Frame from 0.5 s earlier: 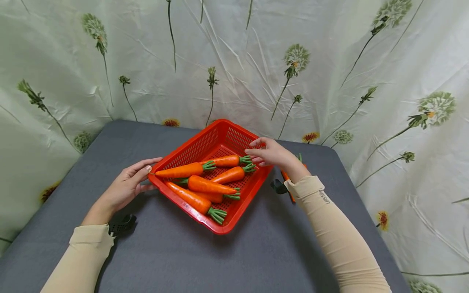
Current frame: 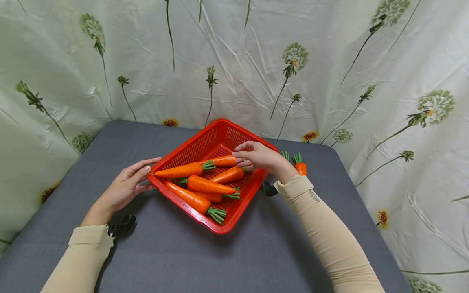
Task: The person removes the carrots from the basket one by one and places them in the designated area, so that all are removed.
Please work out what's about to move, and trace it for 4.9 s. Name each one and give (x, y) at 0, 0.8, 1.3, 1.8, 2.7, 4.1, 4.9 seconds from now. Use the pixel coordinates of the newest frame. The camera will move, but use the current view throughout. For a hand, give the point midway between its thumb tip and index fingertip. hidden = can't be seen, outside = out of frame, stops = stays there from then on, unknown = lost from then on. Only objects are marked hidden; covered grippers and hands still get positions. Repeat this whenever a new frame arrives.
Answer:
right hand: (232, 153) (207, 161) (198, 164) (194, 165) (190, 165) (193, 161) (187, 166)

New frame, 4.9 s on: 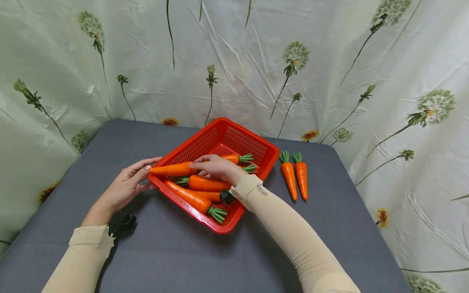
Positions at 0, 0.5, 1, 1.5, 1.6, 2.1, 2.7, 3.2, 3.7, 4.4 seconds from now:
orange toy carrot: (180, 169) (179, 169) (177, 167) (176, 170) (176, 170) (177, 171) (184, 167) (189, 165) (195, 164) (208, 158)
right hand: (188, 166) (184, 165) (183, 160) (181, 161) (180, 160) (181, 158) (186, 154) (192, 151) (195, 151) (208, 145)

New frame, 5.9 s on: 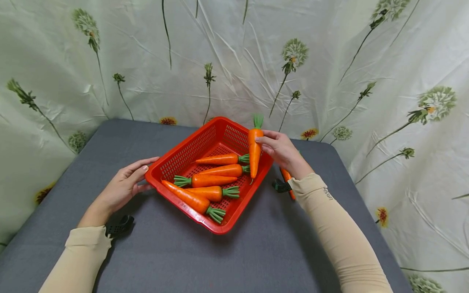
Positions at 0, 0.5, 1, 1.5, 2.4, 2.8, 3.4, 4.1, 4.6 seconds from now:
orange toy carrot: (255, 149) (265, 149) (274, 150) (281, 152) (297, 159) (304, 163) (314, 170) (315, 177) (312, 177)
right hand: (254, 135) (265, 135) (275, 136) (282, 138) (298, 145) (305, 150) (316, 158) (315, 165) (312, 166)

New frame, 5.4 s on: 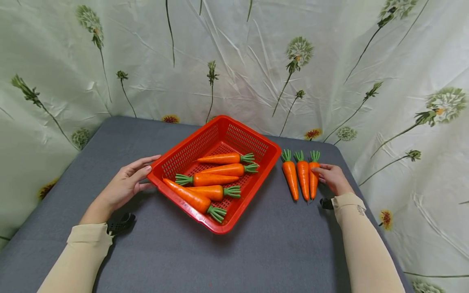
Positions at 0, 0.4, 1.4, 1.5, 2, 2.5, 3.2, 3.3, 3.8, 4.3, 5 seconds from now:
right hand: (314, 166) (314, 166) (314, 167) (314, 167) (315, 166) (319, 162) (314, 151) (312, 149) (298, 141) (278, 141) (246, 152)

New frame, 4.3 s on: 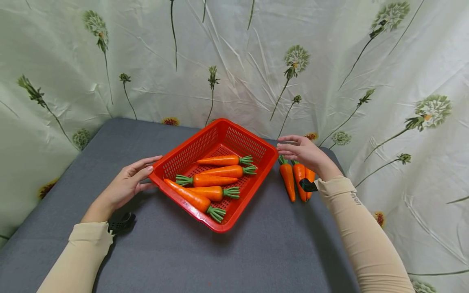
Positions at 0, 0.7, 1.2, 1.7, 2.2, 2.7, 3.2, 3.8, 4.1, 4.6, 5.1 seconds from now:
right hand: (277, 143) (246, 154) (233, 158) (219, 163) (211, 167) (204, 172) (198, 178) stops

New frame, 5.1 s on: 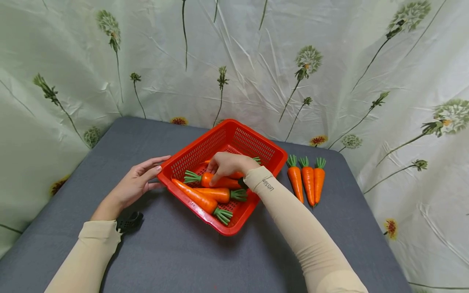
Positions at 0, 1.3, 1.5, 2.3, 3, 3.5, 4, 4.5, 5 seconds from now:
orange toy carrot: (219, 181) (236, 163) (242, 160) (247, 154) (256, 155) (262, 152) (277, 154) (296, 157) (311, 160)
right hand: (206, 180) (227, 154) (234, 149) (245, 143) (255, 142) (263, 138) (280, 140) (300, 145) (315, 148)

